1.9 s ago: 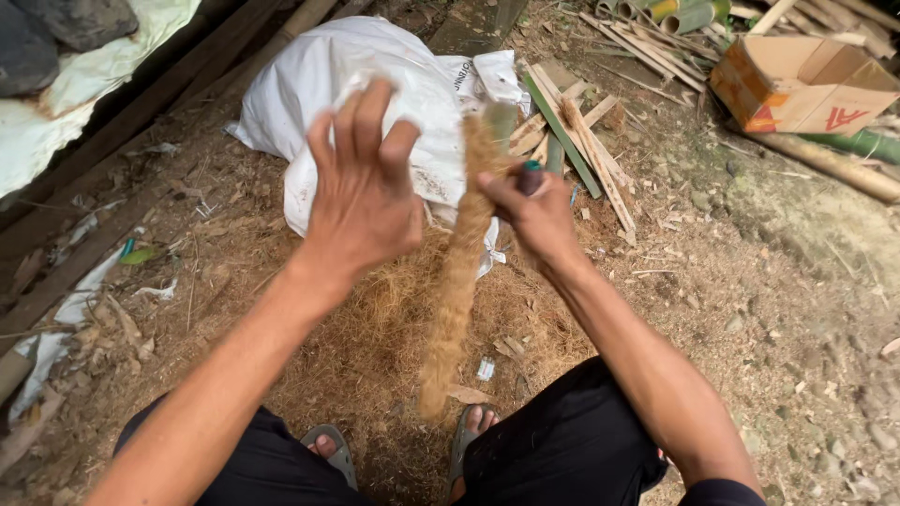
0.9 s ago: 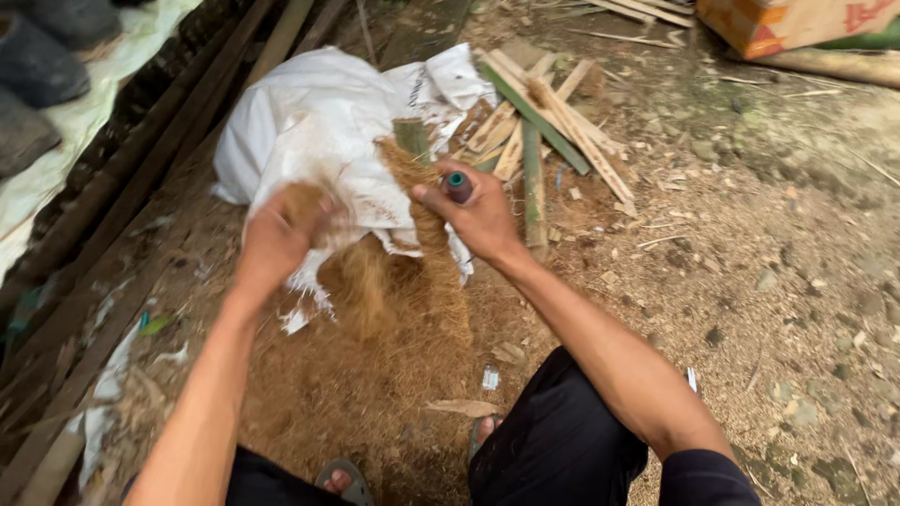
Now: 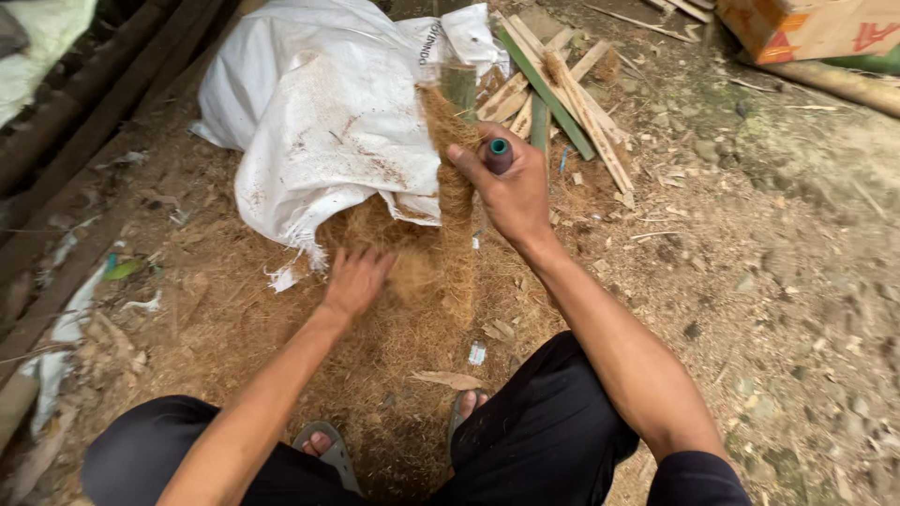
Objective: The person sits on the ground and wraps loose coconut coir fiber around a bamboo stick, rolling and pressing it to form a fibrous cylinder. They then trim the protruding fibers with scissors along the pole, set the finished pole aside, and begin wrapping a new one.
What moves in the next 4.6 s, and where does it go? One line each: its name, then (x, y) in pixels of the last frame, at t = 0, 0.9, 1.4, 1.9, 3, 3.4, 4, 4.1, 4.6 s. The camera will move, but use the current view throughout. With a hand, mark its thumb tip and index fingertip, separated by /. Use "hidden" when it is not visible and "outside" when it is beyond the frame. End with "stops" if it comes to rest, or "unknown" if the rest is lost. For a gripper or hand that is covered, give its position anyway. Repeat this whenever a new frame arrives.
coir-wrapped bamboo pole: (457, 204) (404, 219) (434, 210) (354, 260) (311, 373) (323, 381) (318, 390) (319, 389) (302, 389)
dark thread spool with teal core: (498, 153) (462, 175) (474, 173) (416, 228) (355, 312) (367, 315) (349, 333) (346, 329) (349, 320)
handful of loose coir fiber: (405, 267) (349, 284) (384, 288) (49, 185) (255, 229) (275, 308) (285, 275) (288, 269) (203, 256)
left hand: (374, 277)/(393, 243) (332, 304)/(336, 266) (361, 303)/(363, 302) (153, 202)/(108, 145) (223, 255)/(267, 217) (254, 291)/(283, 288) (298, 310)/(290, 218) (300, 301)/(281, 223) (287, 266)/(102, 249)
right hand: (451, 152)/(463, 160) (410, 158)/(427, 184) (432, 155)/(442, 142) (357, 220)/(363, 207) (299, 325)/(318, 322) (327, 329)/(341, 330) (328, 354)/(310, 326) (319, 351)/(312, 340) (323, 334)/(328, 336)

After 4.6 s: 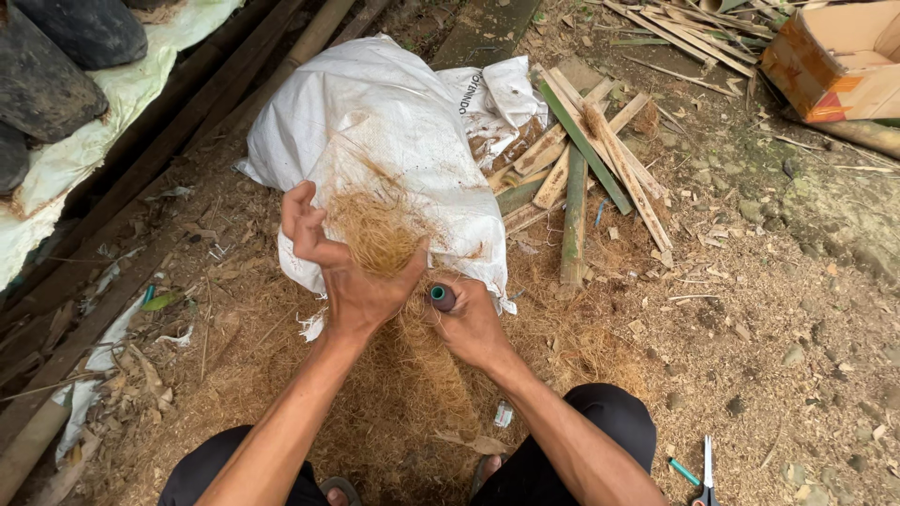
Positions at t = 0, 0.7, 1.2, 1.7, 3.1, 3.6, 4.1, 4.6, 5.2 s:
coir-wrapped bamboo pole: (416, 340) (410, 347) (398, 347) (404, 344) (409, 323) (405, 304) (421, 285) (441, 290) (447, 309)
dark thread spool with teal core: (442, 297) (425, 302) hidden hidden (508, 240) (484, 260) (485, 341) (523, 220) (530, 219)
handful of loose coir fiber: (375, 225) (388, 251) (385, 256) (375, 252) (408, 234) (409, 227) (422, 202) (460, 211) (468, 252)
left hand: (421, 240)/(327, 211) (407, 260)/(381, 210) (405, 296)/(388, 212) (400, 278)/(398, 232) (435, 277)/(447, 249) (434, 290)/(426, 217) (451, 236)/(447, 245) (487, 271)/(487, 213) (497, 290)/(492, 244)
right hand: (420, 306)/(424, 309) (405, 314)/(412, 319) (419, 326)/(415, 281) (428, 327)/(414, 263) (481, 239)/(486, 249) (459, 267)/(468, 274) (489, 321)/(476, 327) (502, 231)/(508, 226) (502, 235)/(516, 234)

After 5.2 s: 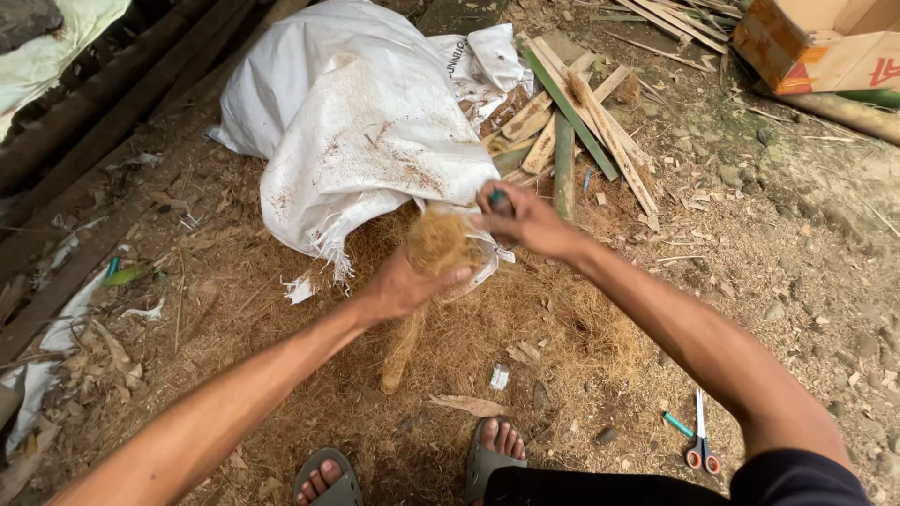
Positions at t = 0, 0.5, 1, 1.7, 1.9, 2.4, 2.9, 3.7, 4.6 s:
coir-wrapped bamboo pole: (418, 302) (431, 291) (448, 297) (459, 284) (460, 289) (477, 298) (459, 287) (509, 298) (444, 282)
dark thread spool with teal core: (501, 204) (500, 196) (499, 188) (513, 258) (509, 257) (465, 251) (563, 241) (460, 298) hidden
handful of loose coir fiber: (437, 240) (454, 216) (476, 235) (493, 214) (504, 216) (502, 222) (499, 229) hidden (470, 217)
left hand: (469, 279)/(463, 232) (483, 258)/(476, 210) (494, 269)/(492, 247) (491, 265)/(489, 193) (498, 256)/(498, 198) (528, 313)/(520, 303) (515, 260)/(514, 202) (524, 316)/(539, 298) (487, 253)/(486, 225)
right hand: (472, 222)/(487, 221) (477, 287)/(492, 283) (479, 213)/(486, 211) (498, 258)/(506, 259) (493, 257)/(502, 257) (479, 282)/(490, 262) (536, 242)/(558, 251) (483, 310)/(487, 306) (481, 271)/(481, 276)

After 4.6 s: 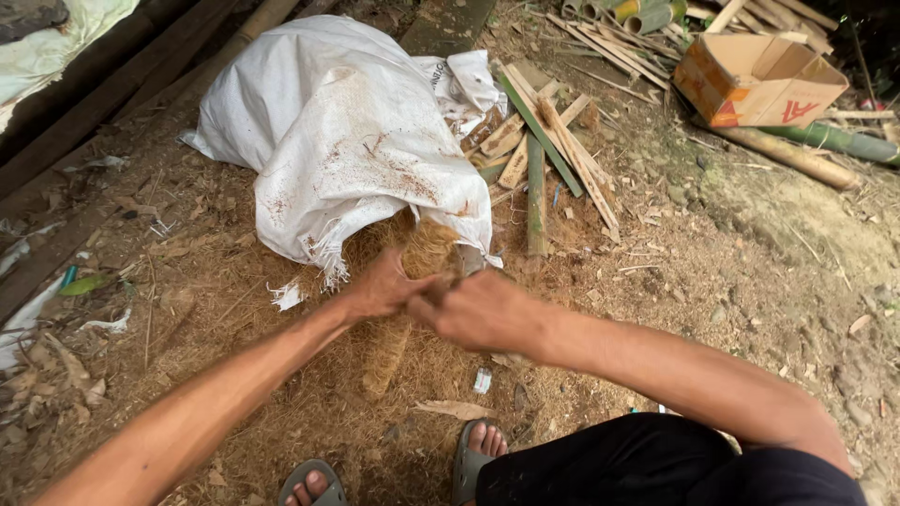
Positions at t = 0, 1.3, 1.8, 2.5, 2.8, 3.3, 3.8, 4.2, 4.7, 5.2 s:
coir-wrapped bamboo pole: (402, 309) (419, 306) (440, 323) (440, 344) (440, 354) (419, 313) (428, 337) (425, 316) (443, 375) (408, 314)
dark thread spool with teal core: hidden hidden (419, 241) (408, 273) (402, 290) (411, 286) (419, 282) (416, 301) (413, 326) (399, 340)
handful of loose coir fiber: (429, 243) (458, 239) (472, 306) (482, 328) (486, 339) (465, 254) (477, 310) (474, 256) (505, 361) (445, 254)
left hand: (446, 280)/(444, 251) (466, 275)/(463, 265) (478, 338)/(479, 324) (485, 329)/(477, 320) (475, 373)/(463, 347) (460, 304)/(449, 304) (464, 354)/(437, 308) (461, 321)/(454, 280) (468, 399)/(458, 351) (438, 335)/(436, 326)
right hand: (440, 299)/(440, 304) (431, 360)/(454, 361) (413, 261)/(416, 252) (379, 372)/(414, 364) (395, 326)/(409, 308) (453, 353)/(468, 363) (402, 316)/(418, 299) (446, 359)/(445, 368) (419, 359)/(425, 339) (446, 337)/(450, 337)

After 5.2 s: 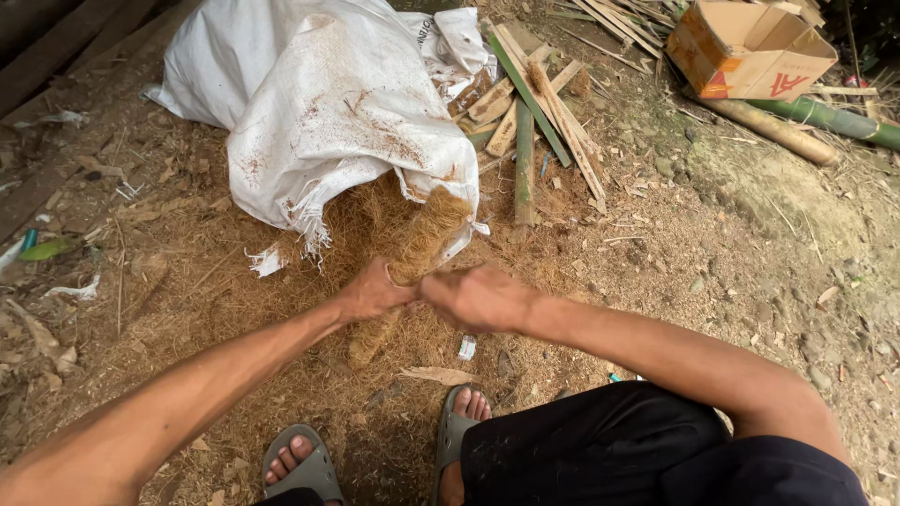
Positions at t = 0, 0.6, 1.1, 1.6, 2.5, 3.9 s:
coir-wrapped bamboo pole: (402, 274) (424, 311) (403, 274) (414, 196) (287, 221) (203, 319)
dark thread spool with teal core: (395, 298) (377, 315) (437, 268) (453, 203) (349, 193) (415, 184)
handful of loose coir fiber: (440, 214) (440, 212) (441, 211) (452, 86) (233, 57) (405, 255)
left hand: (433, 296)/(430, 286) (455, 340)/(460, 316) (429, 295)/(435, 278) (423, 228)/(419, 233) (304, 184)/(286, 139) (357, 272)/(373, 240)
right hand: (443, 296)/(446, 296) (416, 319)/(409, 315) (411, 251)/(410, 256) (410, 222)/(434, 208) (304, 195)/(325, 202) (372, 204)/(400, 203)

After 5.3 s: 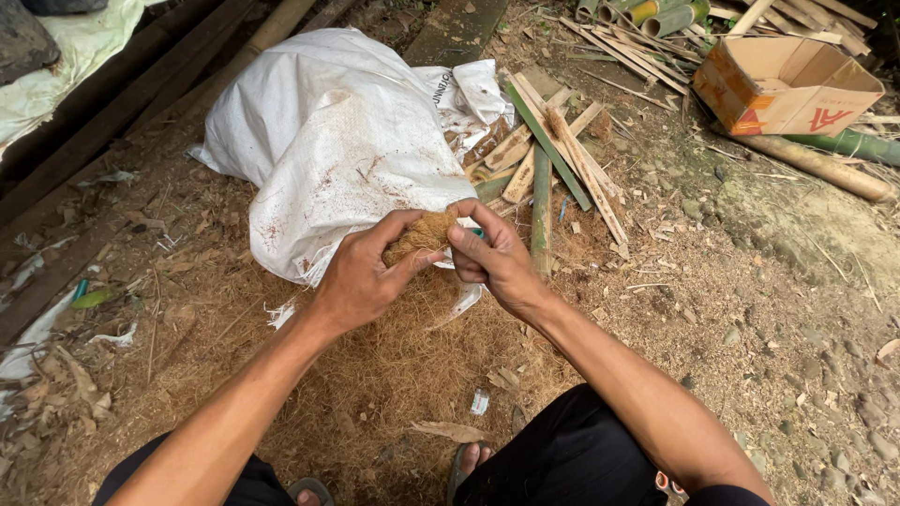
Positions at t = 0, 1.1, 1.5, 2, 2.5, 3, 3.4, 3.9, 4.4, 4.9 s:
coir-wrapped bamboo pole: (401, 253) (269, 343) (298, 339) (305, 322) (329, 296) (325, 304) (419, 345) (394, 310) (397, 300) (419, 293)
dark thread spool with teal core: (475, 236) (466, 274) (478, 296) (484, 258) (483, 268) (475, 252) (472, 241) (447, 277) (452, 273) (466, 269)
handful of loose coir fiber: (426, 233) (423, 249) (460, 337) (461, 306) (465, 313) (447, 283) (437, 227) (388, 183) (430, 188) (430, 192)
left hand: (431, 262)/(425, 222) (429, 282)/(412, 248) (463, 363)/(451, 332) (452, 321)/(439, 278) (449, 326)/(437, 293) (448, 296)/(421, 269) (444, 288)/(435, 248) (402, 226)/(415, 218) (440, 244)/(440, 238) (421, 267)/(446, 212)
right hand: (456, 235)/(452, 234) (443, 274)/(458, 277) (456, 323)/(469, 311) (451, 274)/(477, 269) (446, 284)/(477, 282) (445, 245)/(462, 257) (450, 233)/(453, 224) (422, 271)/(433, 267) (417, 292)/(436, 275) (426, 310)/(446, 272)

